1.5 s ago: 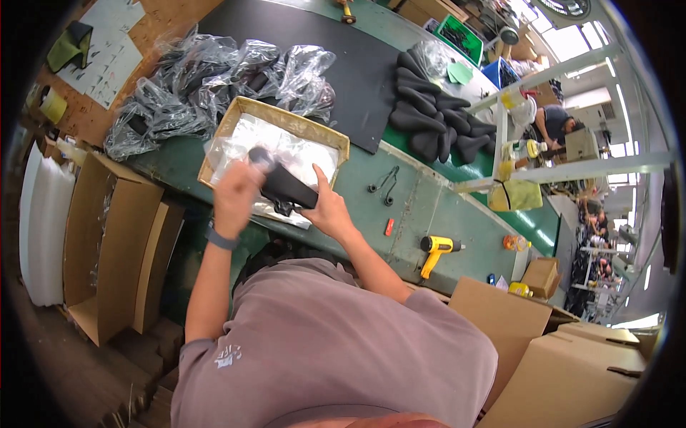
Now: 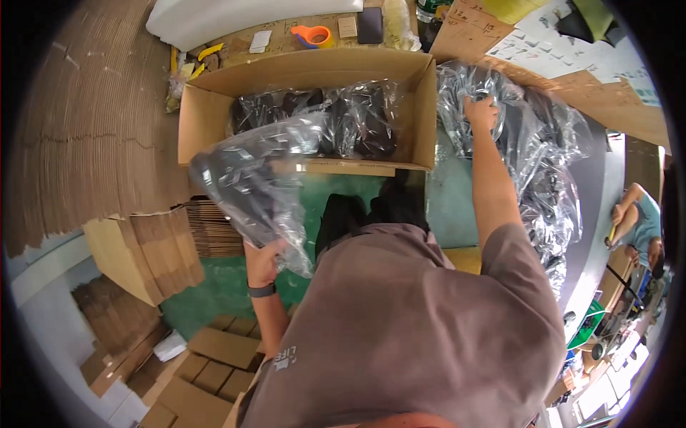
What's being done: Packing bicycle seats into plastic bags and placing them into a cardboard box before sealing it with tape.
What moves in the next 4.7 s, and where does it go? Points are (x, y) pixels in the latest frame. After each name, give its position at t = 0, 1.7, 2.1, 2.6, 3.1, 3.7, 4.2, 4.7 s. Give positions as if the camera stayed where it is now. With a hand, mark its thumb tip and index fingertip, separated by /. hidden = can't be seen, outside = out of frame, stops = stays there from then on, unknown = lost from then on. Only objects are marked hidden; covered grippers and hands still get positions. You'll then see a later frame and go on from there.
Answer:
white foam sheet: (247, 13) (247, 13) (247, 13) (247, 13) outside (310, 101) (317, 107) (317, 107)
bagged black bicycle seat: (249, 190) (362, 109) (340, 108) (340, 108) (340, 108) hidden hidden hidden
bagged black bicycle seat: (469, 107) (411, 115) (385, 99) (375, 111) (376, 99) hidden hidden hidden
bagged black bicycle seat: hidden hidden hidden hidden (464, 103) (464, 103) (416, 122) (319, 113)
left hand: (282, 236)/(268, 208) (373, 122)/(381, 104) (382, 140)/(393, 126) outside outside (363, 139)/(362, 134) (484, 140)/(483, 145) (324, 119)/(347, 123)
right hand: (473, 99)/(502, 98) (416, 181)/(433, 175) (389, 120)/(399, 120) (386, 130)/(405, 118) (422, 158)/(441, 151) (508, 144)/(537, 150) (515, 179)/(517, 170) (541, 188)/(554, 185)

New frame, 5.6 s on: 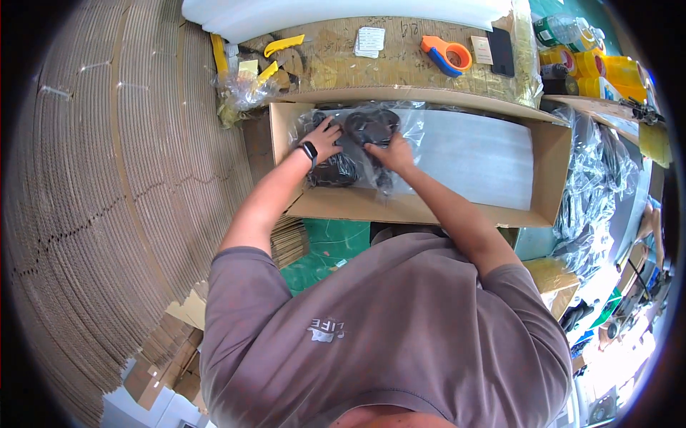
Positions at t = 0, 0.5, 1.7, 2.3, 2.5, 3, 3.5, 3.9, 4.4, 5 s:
bagged black bicycle seat: (327, 152) (328, 138) stops
bagged black bicycle seat: (375, 137) (355, 139) stops
bagged black bicycle seat: hidden hidden (529, 160) (389, 153) (380, 153) (392, 140) (389, 146) stops
bagged black bicycle seat: hidden hidden (545, 125) (579, 200) (512, 172) (421, 144) (417, 140) stops
bagged black bicycle seat: hidden hidden hidden hidden hidden (581, 204) (578, 198) (600, 218) (569, 210) (476, 171)
left hand: (332, 150)/(338, 149) (344, 167)/(345, 144) (540, 211)/(535, 198) (398, 129)/(398, 129) (389, 148)/(396, 148) (395, 156)/(386, 134) (529, 181)/(532, 156) (576, 225)/(567, 237) (567, 247)/(561, 250) (469, 152)/(472, 149)
right hand: (366, 149)/(394, 140) (420, 147)/(423, 129) (546, 153)/(567, 135) (565, 235)/(567, 216) (508, 201)/(505, 194) (432, 180)/(432, 173) (568, 217)/(574, 212) (591, 224)/(601, 213) (575, 211)/(582, 190) (588, 256)/(580, 233)

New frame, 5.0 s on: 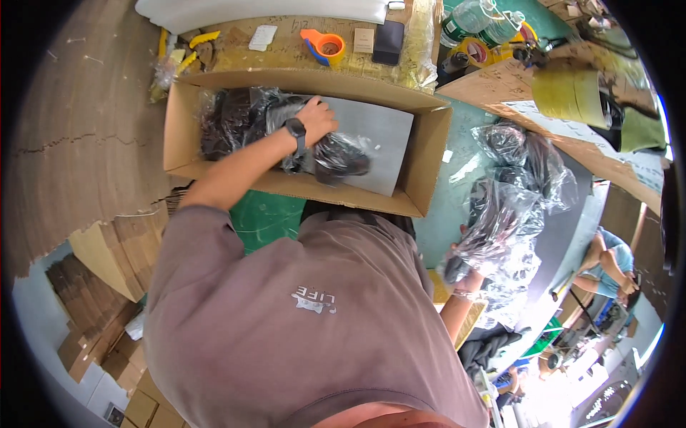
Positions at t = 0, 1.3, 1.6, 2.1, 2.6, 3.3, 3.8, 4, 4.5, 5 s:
long cardboard box: (309, 141) (309, 141) (309, 141) (309, 141) (309, 141) (289, 135) (298, 140) (297, 134) stops
bagged black bicycle seat: (334, 150) (321, 142) (321, 142) (321, 142) (321, 142) (321, 142) (321, 142) (321, 142) hidden hidden
bagged black bicycle seat: (491, 227) (358, 129) (353, 135) (356, 136) (356, 136) (356, 136) (356, 136) (356, 136) hidden hidden
bagged black bicycle seat: hidden (501, 247) (491, 234) (381, 181) (335, 140) (263, 126) (263, 126) (263, 126) hidden hidden
left hand: (325, 130)/(330, 128) (377, 176)/(375, 148) (363, 186)/(362, 167) (291, 182)/(287, 166) (293, 155)/(285, 127) (242, 113)/(222, 98) (238, 150)/(219, 129) (212, 190)/(223, 148) (240, 132)/(205, 123) (273, 130)/(267, 107)
right hand: (478, 251)/(472, 227) (463, 244)/(488, 261) (472, 227)/(466, 218) (407, 147)/(406, 140) (361, 136)/(383, 114) (403, 128)/(425, 136) (369, 179)/(389, 155) (359, 214)/(371, 174) (339, 86)/(341, 69) (315, 120)/(324, 99)

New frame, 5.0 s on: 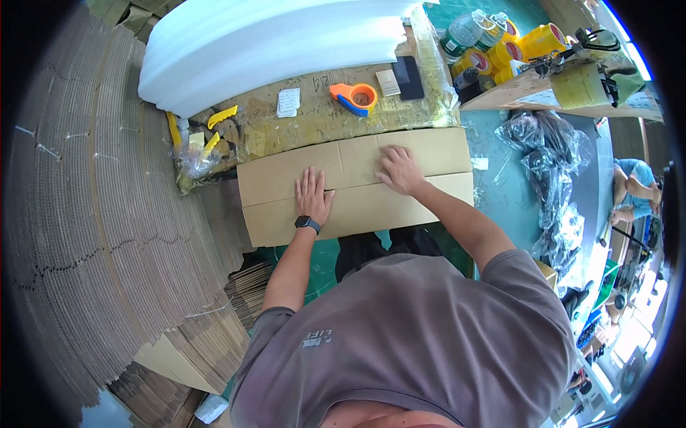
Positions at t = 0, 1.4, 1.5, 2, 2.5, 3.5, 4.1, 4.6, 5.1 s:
long cardboard box: (356, 184) (353, 221) (351, 217) (359, 206) (369, 199) (345, 214) stops
orange and blue tape dispenser: (354, 98) (348, 158) (348, 162) (380, 258) (467, 232) (272, 277) (258, 235) (434, 223) (486, 214)
left hand: (334, 191)/(320, 170) (339, 226)/(322, 182) (339, 225)/(323, 180) (335, 214)/(320, 171) (339, 234)/(324, 214) (238, 277)/(246, 262) (242, 221)/(239, 221) (317, 205)/(289, 204) (418, 204)/(394, 191)
right hand: (376, 170)/(378, 149) (328, 155)/(339, 151) (333, 157)/(343, 154) (374, 270)/(381, 259) (455, 219)/(483, 202) (289, 291)/(265, 280) (260, 248)/(259, 235) (438, 235)/(428, 221) (491, 226)/(485, 215)

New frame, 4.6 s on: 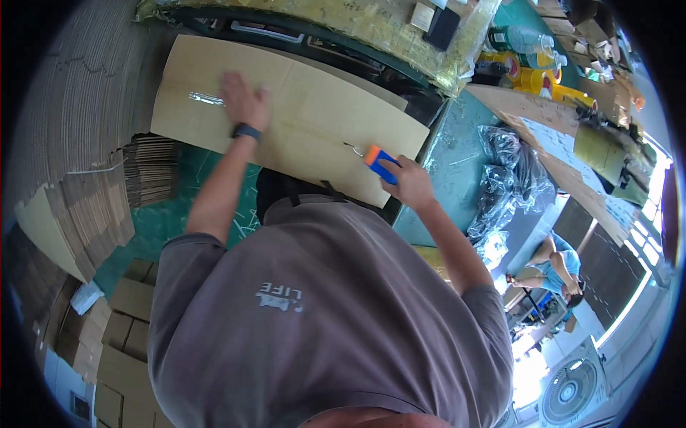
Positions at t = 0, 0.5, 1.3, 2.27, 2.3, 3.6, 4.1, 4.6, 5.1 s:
orange and blue tape dispenser: (383, 165) (428, 187) (457, 170) stops
white label sticker: hidden hidden outside (396, 148) (405, 162) (461, 232) (392, 187) (362, 188) (431, 168)
yellow label backing paper: hidden hidden hidden hidden hidden (454, 224) (436, 163) hidden hidden
left hand: (264, 85)/(236, 71) (372, 138)/(357, 112) outside (388, 133)/(387, 121) (398, 159)/(397, 147) (448, 232)/(439, 223) (375, 198)/(372, 197) (349, 200)/(345, 197) (417, 183)/(425, 182)
right hand: (382, 179)/(379, 158) (430, 201)/(429, 187) (444, 181)/(461, 173) (427, 156)/(417, 150) (427, 161)/(416, 155) (446, 249)/(446, 250) (444, 175)/(444, 175) (393, 135)/(398, 134) (427, 169)/(419, 162)

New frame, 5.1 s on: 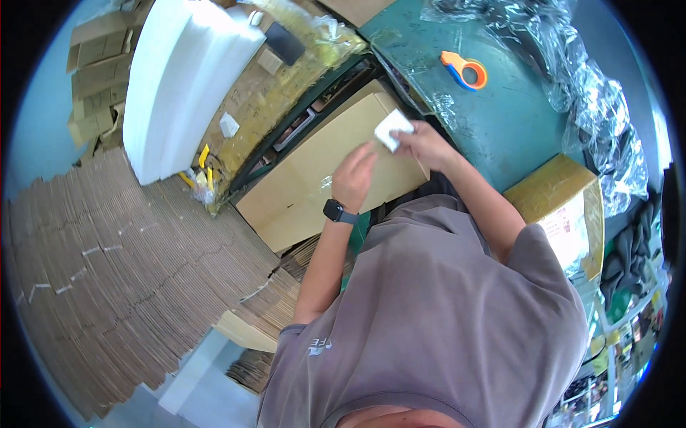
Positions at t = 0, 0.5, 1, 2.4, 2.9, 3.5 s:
long cardboard box: (327, 177) (327, 177) (331, 182) (342, 299) (321, 241) (317, 170)
white label sticker: (393, 129) (381, 106) hidden hidden hidden hidden
left hand: (375, 166)/(379, 158) (354, 198)/(349, 188) (249, 217)/(249, 230) (334, 347)/(345, 346) (290, 297)/(298, 296) (326, 286)/(318, 277)
right hand: (393, 134)/(388, 133) (388, 104)/(397, 107) (396, 123)/(411, 119) (313, 250)/(330, 224) (328, 156)/(365, 134) (329, 187)/(333, 158)

